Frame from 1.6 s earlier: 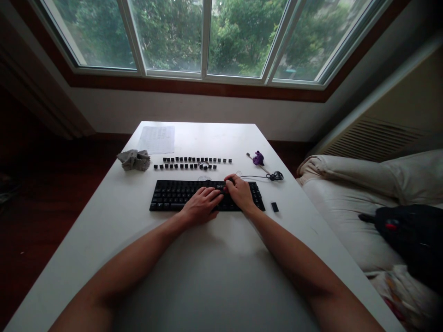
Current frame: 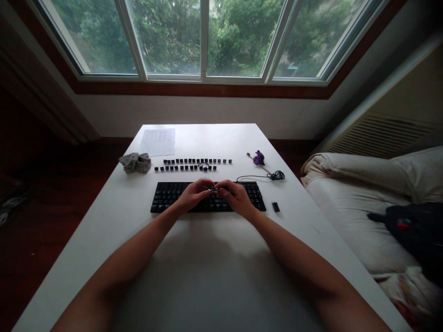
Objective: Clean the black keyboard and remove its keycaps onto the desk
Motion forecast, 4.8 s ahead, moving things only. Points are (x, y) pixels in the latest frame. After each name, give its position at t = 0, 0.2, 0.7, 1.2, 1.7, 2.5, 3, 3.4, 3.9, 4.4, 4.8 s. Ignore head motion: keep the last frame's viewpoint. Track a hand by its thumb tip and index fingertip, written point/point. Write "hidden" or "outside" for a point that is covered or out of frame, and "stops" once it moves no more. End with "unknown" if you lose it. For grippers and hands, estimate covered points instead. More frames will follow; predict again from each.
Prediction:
wire keycap puller: (217, 188) (218, 188) (226, 185) (219, 186) (218, 187) (224, 182) (226, 164) (224, 164) (228, 162) (233, 171) (234, 173)
wide black keycap: (213, 190) (213, 190) (213, 188) (212, 187) (213, 189) (218, 174) (220, 168) stops
left hand: (211, 192)/(214, 184) (211, 192)/(214, 185) (210, 192)/(213, 182) (210, 190)/(212, 186) (211, 192)/(214, 188) (209, 195)/(213, 187) (214, 204)/(217, 203) (214, 204)/(216, 203) (215, 206)/(219, 201) (218, 209)/(223, 199) (220, 212)/(223, 195)
right hand: (221, 189)/(216, 187) (222, 188)/(217, 187) (227, 180)/(223, 187) (218, 190)/(216, 185) (218, 193)/(214, 187) (223, 185)/(220, 180) (224, 170)/(224, 167) (224, 169)/(222, 165) (223, 164)/(222, 162) (230, 175)/(226, 167) (229, 175)/(233, 172)

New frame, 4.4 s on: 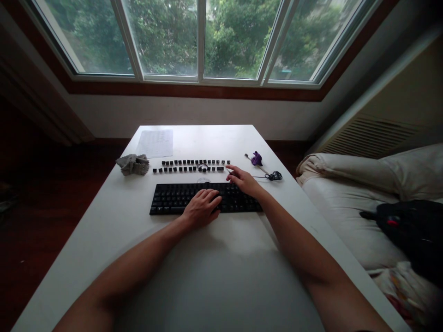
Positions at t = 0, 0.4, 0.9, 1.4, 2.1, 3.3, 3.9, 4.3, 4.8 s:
wire keycap puller: (233, 172) (235, 174) (231, 170) (233, 170) (227, 178) (233, 181) (225, 185) (223, 188) (225, 189)
left hand: (219, 211)/(224, 200) (221, 214)/(223, 196) (220, 216)/(222, 198) (219, 216)/(222, 198) (217, 216)/(220, 198) (212, 215)/(218, 195) (213, 196)/(216, 190) (214, 196)/(219, 194) (211, 191)/(213, 188)
right hand: (230, 177)/(226, 168) (229, 176)/(233, 173) (230, 176)/(226, 172) (234, 170)/(231, 171) (227, 181)/(226, 178) (232, 174)/(233, 178) (226, 179)/(226, 181) (223, 185)/(223, 186) (226, 184)/(226, 185)

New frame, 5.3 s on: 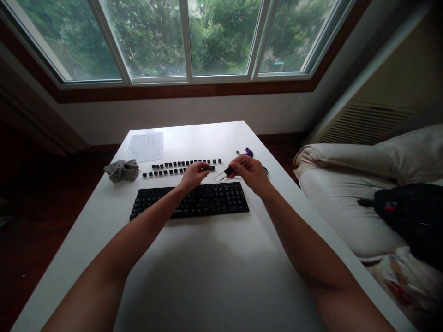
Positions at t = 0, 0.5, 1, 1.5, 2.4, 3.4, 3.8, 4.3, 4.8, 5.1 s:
wire keycap puller: (228, 171) (235, 166) (233, 166) (221, 173) (224, 181) (220, 178) (225, 181) (231, 181) (237, 179) (237, 179)
small black keycap: hidden hidden hidden hidden hidden (213, 182) (210, 178) (220, 165) (225, 166) (225, 165)
left hand: (210, 173)/(211, 168) (220, 168)/(223, 166) (218, 169)/(221, 165) (210, 188)/(213, 186) (210, 190)/(213, 187) (213, 186)/(218, 184) (209, 182)/(214, 177) (219, 167)/(224, 164) (223, 168)/(228, 164) (224, 168)/(227, 165)
right hand: (231, 164)/(232, 166) (240, 159)/(240, 162) (235, 162)/(236, 163) (220, 173)/(220, 171) (224, 186)/(223, 185) (220, 180)/(220, 177) (224, 183)/(224, 181) (231, 184)/(232, 183) (237, 183)/(237, 181) (236, 183)/(236, 182)

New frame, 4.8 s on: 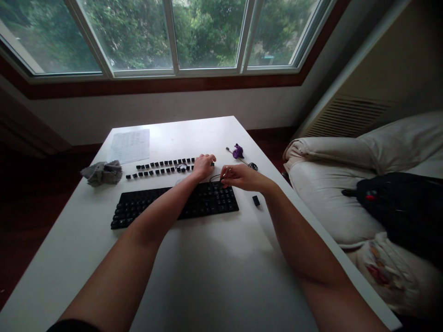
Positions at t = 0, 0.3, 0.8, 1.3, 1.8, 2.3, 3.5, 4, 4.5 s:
wire keycap puller: (223, 179) (223, 179) (218, 173) (208, 178) (213, 181) (215, 175) (223, 191) (220, 233) (219, 233)
small black keycap: hidden hidden hidden hidden hidden (207, 183) (201, 174) (216, 163) (216, 163)
left hand: (211, 166)/(216, 162) (212, 166)/(215, 163) (209, 166)/(212, 163) (206, 184)/(210, 183) (201, 190)/(211, 185) (206, 189)/(212, 185) (206, 175)/(204, 171) (219, 163)/(218, 163) (218, 160)/(217, 161)
right hand: (222, 184)/(223, 181) (221, 184)/(222, 182) (219, 173)/(216, 173) (209, 179)/(207, 181) (217, 182)/(215, 183) (218, 173)/(217, 174) (222, 193)/(221, 192) (222, 226)/(222, 227) (222, 227)/(221, 227)

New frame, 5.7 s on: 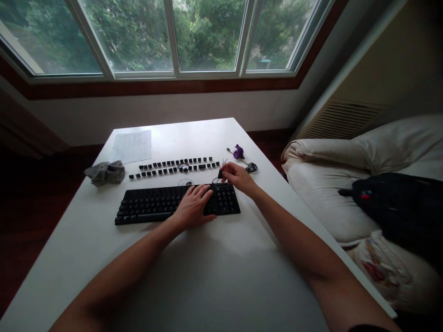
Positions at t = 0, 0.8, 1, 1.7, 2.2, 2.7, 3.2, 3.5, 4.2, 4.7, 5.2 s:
wire keycap puller: (221, 173) (221, 180) (224, 177) (222, 181) (217, 184) (222, 183) (225, 180) (226, 180) (226, 183) stops
left hand: (215, 217)/(216, 193) (214, 211)/(212, 189) (215, 212)/(212, 189) (211, 196)/(210, 189) (208, 194)/(214, 190) (206, 195)/(210, 191) (208, 197)/(212, 193) (203, 198)/(210, 194) (212, 207)/(217, 202) (214, 204)/(216, 203) (206, 187)/(206, 186)
right hand: (222, 173)/(221, 171) (220, 183)/(217, 181) (222, 180)/(222, 179) (224, 181)/(225, 179) (219, 184)/(221, 182) (224, 181)/(224, 181) (228, 179)/(229, 180) (228, 179)/(228, 180) (228, 180)/(227, 180) (227, 180)/(227, 181) (221, 188)/(220, 185)

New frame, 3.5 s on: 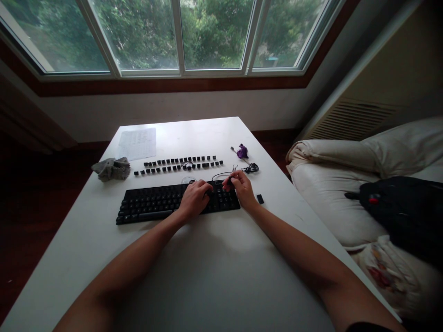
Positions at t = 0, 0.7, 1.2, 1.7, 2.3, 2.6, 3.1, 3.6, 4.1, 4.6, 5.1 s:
black keyboard: (180, 200) (180, 200) (180, 200) (180, 200) (180, 200) (180, 200) (178, 201) (177, 202) (178, 214) (180, 218) (181, 220)
wire keycap puller: (229, 179) (229, 181) (228, 182) (228, 183) (219, 190) (226, 176) (227, 159) (226, 158) (240, 156) (241, 152) (243, 147)
small black keycap: hidden hidden hidden (208, 186) (212, 189) (223, 177) (226, 163) stops
left hand: (206, 195)/(214, 191) (215, 204)/(220, 200) (217, 202)/(219, 201) (209, 185)/(210, 184) (213, 189)/(211, 188) (214, 198)/(216, 193) (217, 211)/(215, 189) (217, 213)/(216, 192) (224, 233)/(222, 208) (225, 242)/(222, 216) (225, 245)/(223, 218)
right hand: (232, 178)/(232, 179) (231, 178)/(231, 179) (230, 179)/(230, 179) (225, 186)/(223, 184) (216, 196)/(215, 190) (225, 181)/(224, 177) (227, 165)/(226, 160) (226, 164)/(226, 159) (239, 157)/(245, 153) (239, 153)/(241, 152) (241, 147)/(242, 147)

